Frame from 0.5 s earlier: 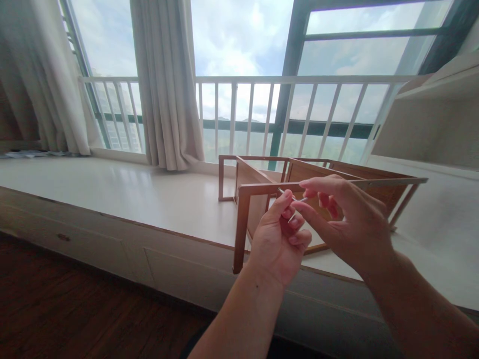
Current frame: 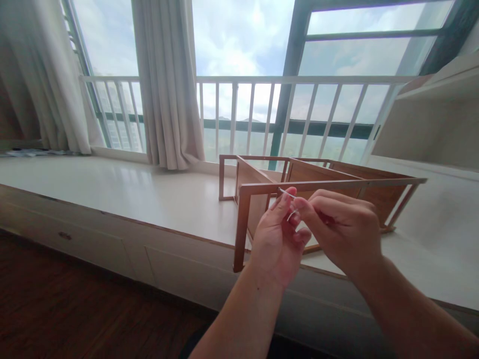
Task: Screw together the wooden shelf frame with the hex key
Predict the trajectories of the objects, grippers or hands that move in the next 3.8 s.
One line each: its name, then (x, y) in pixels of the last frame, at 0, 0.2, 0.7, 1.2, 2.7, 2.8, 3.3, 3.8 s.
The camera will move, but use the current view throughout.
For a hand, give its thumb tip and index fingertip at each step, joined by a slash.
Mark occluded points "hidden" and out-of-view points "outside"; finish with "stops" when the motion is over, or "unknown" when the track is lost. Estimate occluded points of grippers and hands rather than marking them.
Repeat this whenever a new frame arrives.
left hand: (291, 193)/(293, 192) (290, 191)/(291, 196) (283, 193)/(292, 192) (285, 185)/(288, 202) (283, 191)/(291, 193) (286, 191)/(293, 190) (284, 189)/(290, 193) (284, 192)/(288, 194)
right hand: (296, 204)/(303, 225) (304, 207)/(300, 205) (294, 205)/(306, 232) (310, 204)/(311, 203) (295, 202)/(296, 207) (294, 198)/(296, 206) (294, 203)/(302, 218) (287, 212)/(292, 208)

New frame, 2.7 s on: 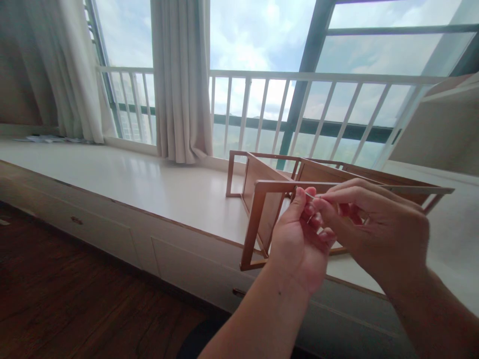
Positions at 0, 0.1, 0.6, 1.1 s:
right hand: (317, 202)/(319, 207) (316, 197)/(318, 206) (317, 203)/(323, 220) (309, 212)/(314, 208)

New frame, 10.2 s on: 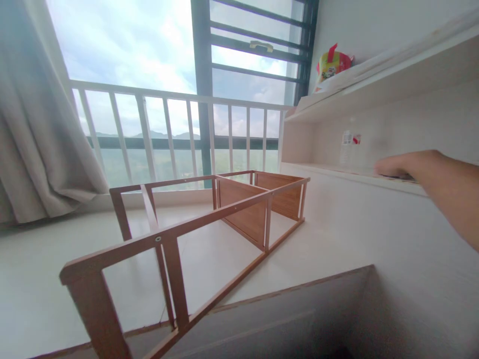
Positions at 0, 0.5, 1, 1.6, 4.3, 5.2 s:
small metal screw: hidden hidden (272, 278) (250, 285) (227, 331) (227, 331)
right hand: (357, 160)/(373, 163) (326, 152)/(335, 165) (277, 287)/(269, 278) (253, 291)/(244, 286) (221, 336)/(234, 354) (219, 352)/(227, 342)

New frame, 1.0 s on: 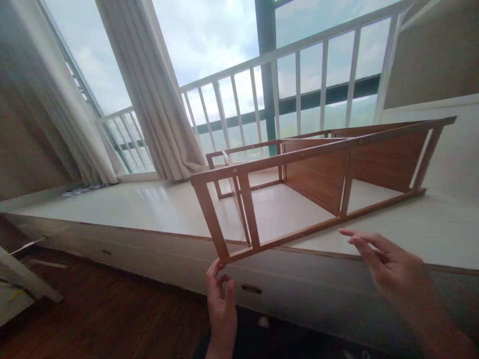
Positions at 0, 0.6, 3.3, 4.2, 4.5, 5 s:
small metal screw: (344, 233) (314, 230) (289, 254) stops
left hand: (230, 277)/(220, 262) (246, 258)/(249, 242) (276, 267)/(268, 234) (273, 276)/(260, 250) (261, 282)/(268, 275) (269, 275)/(284, 286)
right hand: (351, 241)/(339, 234) (316, 235)/(308, 230) (284, 255)/(294, 271) (282, 264)/(289, 262) (287, 261)/(287, 263) (288, 258)/(288, 265)

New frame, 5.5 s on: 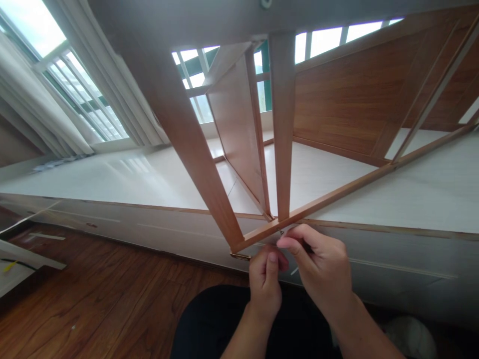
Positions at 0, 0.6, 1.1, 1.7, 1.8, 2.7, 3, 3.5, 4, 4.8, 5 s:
silver L-shaped hex key: (295, 270) (311, 254) (311, 257) (311, 262) (308, 261) (303, 255) stops
left hand: (272, 251)/(286, 271) (305, 262)/(313, 267) (341, 244)/(332, 254) (297, 243)/(298, 250) (293, 241)/(297, 250) (283, 235)/(296, 242) (281, 234)/(295, 240) (283, 235)/(295, 241) (286, 234)/(298, 245) (288, 235)/(298, 242) (289, 234)/(298, 242)
right hand: (279, 235)/(285, 251) (318, 288)/(315, 233) (362, 281)/(350, 252) (317, 267)/(317, 259) (316, 266)/(316, 259) (314, 263)/(315, 254) (315, 262)/(313, 250) (306, 265)/(309, 253) (300, 266)/(304, 279) (308, 266)/(321, 246) (309, 266)/(322, 247)

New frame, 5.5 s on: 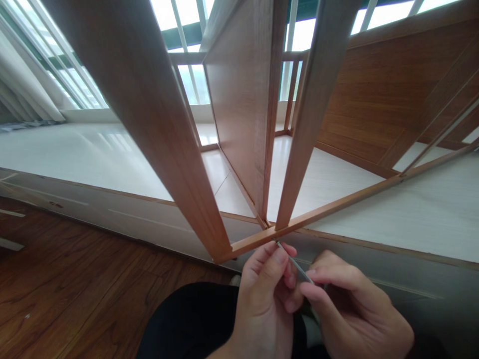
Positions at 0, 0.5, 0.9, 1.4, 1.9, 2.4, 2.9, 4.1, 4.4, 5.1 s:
right hand: (299, 281)/(307, 281) (298, 291)/(298, 296) (300, 290)/(300, 290) (301, 285)/(312, 277) (301, 285)/(308, 289) (299, 286)/(297, 309) (300, 286)/(302, 288) (306, 281)/(320, 273) (302, 288)/(303, 302) (296, 290)/(296, 304)

